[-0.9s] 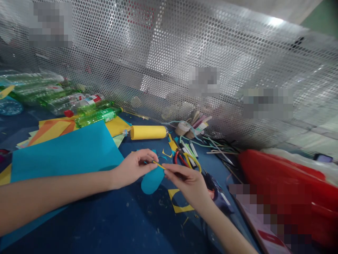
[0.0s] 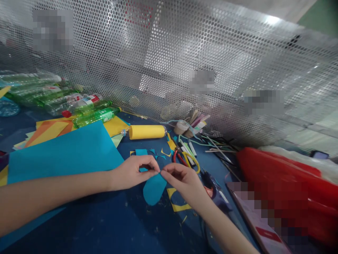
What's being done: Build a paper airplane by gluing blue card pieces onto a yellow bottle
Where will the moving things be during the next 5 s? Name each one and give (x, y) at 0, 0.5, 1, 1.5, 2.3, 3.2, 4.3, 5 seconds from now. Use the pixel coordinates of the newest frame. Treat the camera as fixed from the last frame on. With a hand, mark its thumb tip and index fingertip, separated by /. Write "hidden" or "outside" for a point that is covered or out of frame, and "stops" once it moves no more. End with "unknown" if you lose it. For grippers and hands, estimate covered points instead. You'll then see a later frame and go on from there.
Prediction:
blue card wing: (155, 189) (156, 191) (155, 183) (156, 181) (174, 158) (175, 158) (183, 158) (171, 168)
blue card wing: (142, 152) (142, 152) (142, 152) (142, 152) (142, 152) (142, 152) (175, 140) (147, 170)
left hand: (157, 172)/(159, 174) (158, 171)/(157, 170) (155, 168)/(155, 167) (149, 164)/(157, 161) (145, 141)/(138, 160) (140, 148)/(145, 143) (171, 135)/(172, 134) (147, 158)/(149, 155)
right hand: (161, 171)/(161, 175) (164, 172)/(161, 171) (164, 172)/(159, 166) (165, 169)/(161, 166) (186, 155)/(185, 153) (188, 154)/(187, 153) (196, 152)/(194, 150) (178, 162)/(176, 164)

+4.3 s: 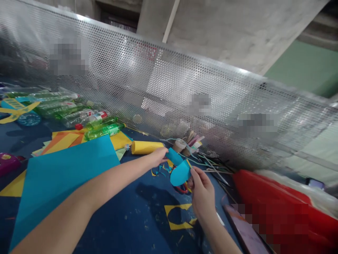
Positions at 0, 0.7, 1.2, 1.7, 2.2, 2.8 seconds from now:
blue card wing: (181, 174) (170, 183) (163, 189) (167, 191) stops
blue card wing: (174, 157) (149, 182) (143, 186) stops
bottle wrapped in yellow card: (147, 147) (147, 147) (147, 147) (152, 144) (169, 156) (170, 158)
left hand: (170, 152)/(172, 152) (149, 171)/(151, 169) (142, 150)/(142, 148) (136, 146)/(135, 141) (145, 157)/(149, 147) (145, 159)/(148, 148)
right hand: (192, 169)/(191, 167) (176, 177)/(175, 179) (165, 182)/(168, 189) (173, 176)/(173, 169) (198, 164)/(195, 153) (199, 164)/(196, 154)

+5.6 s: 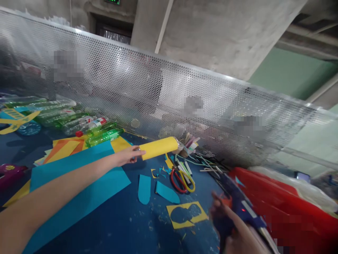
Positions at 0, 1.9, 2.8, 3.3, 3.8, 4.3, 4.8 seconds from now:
dark blue hot glue gun: (240, 208) (172, 176) (166, 178) (166, 178) (174, 174) (188, 176) (199, 180)
right hand: (223, 208)/(219, 200) (162, 180)/(163, 180) (158, 184)/(158, 185) (158, 182)/(158, 177) (166, 175)/(165, 189) (194, 170)/(184, 174) (207, 175)/(196, 175)

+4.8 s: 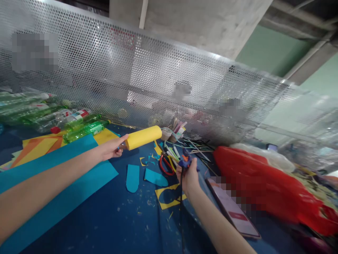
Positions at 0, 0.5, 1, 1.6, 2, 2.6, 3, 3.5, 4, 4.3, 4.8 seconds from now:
blue card wing: (156, 178) (156, 178) (156, 178) (146, 176) (143, 166) (147, 167) (147, 167) (148, 168) (147, 167) (147, 164) (155, 164)
bottle wrapped in yellow card: (144, 138) (144, 139) (144, 140) (145, 140) (150, 142) (152, 143) (152, 143) (152, 143) (152, 142) (151, 140) (151, 144)
dark blue hot glue gun: (185, 162) (187, 182) (189, 179) stops
left hand: (131, 135)/(130, 142) (132, 137)/(130, 143) (131, 137)/(130, 144) (131, 138)/(131, 145) (134, 139)/(133, 147) (136, 141)/(136, 147) (137, 142)/(136, 148) (137, 142)/(136, 148) (138, 143)/(136, 144) (137, 142)/(136, 144) (135, 136)/(139, 146)
right hand: (193, 157)/(183, 158) (190, 175)/(181, 191) (156, 172)/(149, 172) (151, 165)/(150, 163) (144, 157)/(143, 155) (144, 152)/(144, 157) (144, 153)/(144, 157) (144, 153)/(146, 157) (145, 152)/(147, 157) (147, 149)/(147, 154) (158, 140)/(151, 142)

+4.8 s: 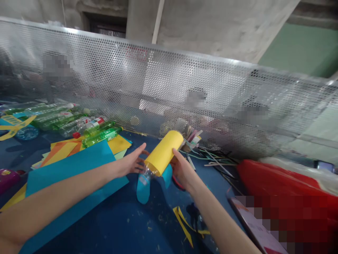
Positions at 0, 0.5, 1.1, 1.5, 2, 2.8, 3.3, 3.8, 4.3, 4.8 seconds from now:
blue card wing: (167, 175) (175, 196) (165, 156) (159, 147) (162, 143) (163, 140) (163, 138) hidden hidden hidden
bottle wrapped in yellow card: (163, 153) (151, 179) (148, 156) (146, 151) (149, 150) (148, 147) (155, 149) (158, 151) stops
dark blue hot glue gun: (207, 197) (207, 197) (207, 197) (207, 197) (205, 203) (214, 183) (187, 175) (190, 174) (185, 176) (185, 177)
left hand: (146, 144)/(151, 154) (148, 151)/(149, 140) (137, 143)/(137, 137) (133, 148)/(133, 137) (133, 152)/(133, 140) (134, 147)/(133, 140) (143, 152)/(142, 145) (144, 153)/(143, 147) stops
right hand: (171, 149)/(163, 150) (158, 165)/(154, 161) (184, 158)/(186, 167) (201, 204)/(201, 207) (214, 205)/(208, 205) (195, 178)/(195, 173) (177, 175)/(176, 181) (181, 175)/(179, 181) (174, 180)/(174, 184) (173, 180)/(174, 187)

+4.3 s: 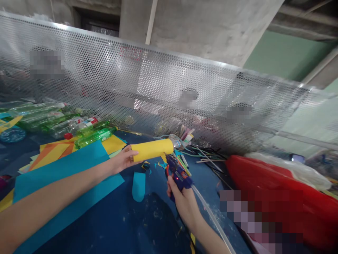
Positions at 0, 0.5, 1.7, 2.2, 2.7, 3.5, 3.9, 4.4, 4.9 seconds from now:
blue card wing: (139, 187) (139, 187) (139, 187) (139, 187) (139, 187) (139, 187) (139, 187) (139, 187) (153, 178)
dark blue hot glue gun: (178, 173) (178, 173) (184, 171) (185, 170) (188, 172) (195, 186) (198, 190) (199, 188) (199, 188)
right hand: (169, 177)/(168, 181) (168, 177)/(168, 184) (174, 173)/(175, 183) (175, 172)/(176, 181) (178, 169)/(176, 179) unknown

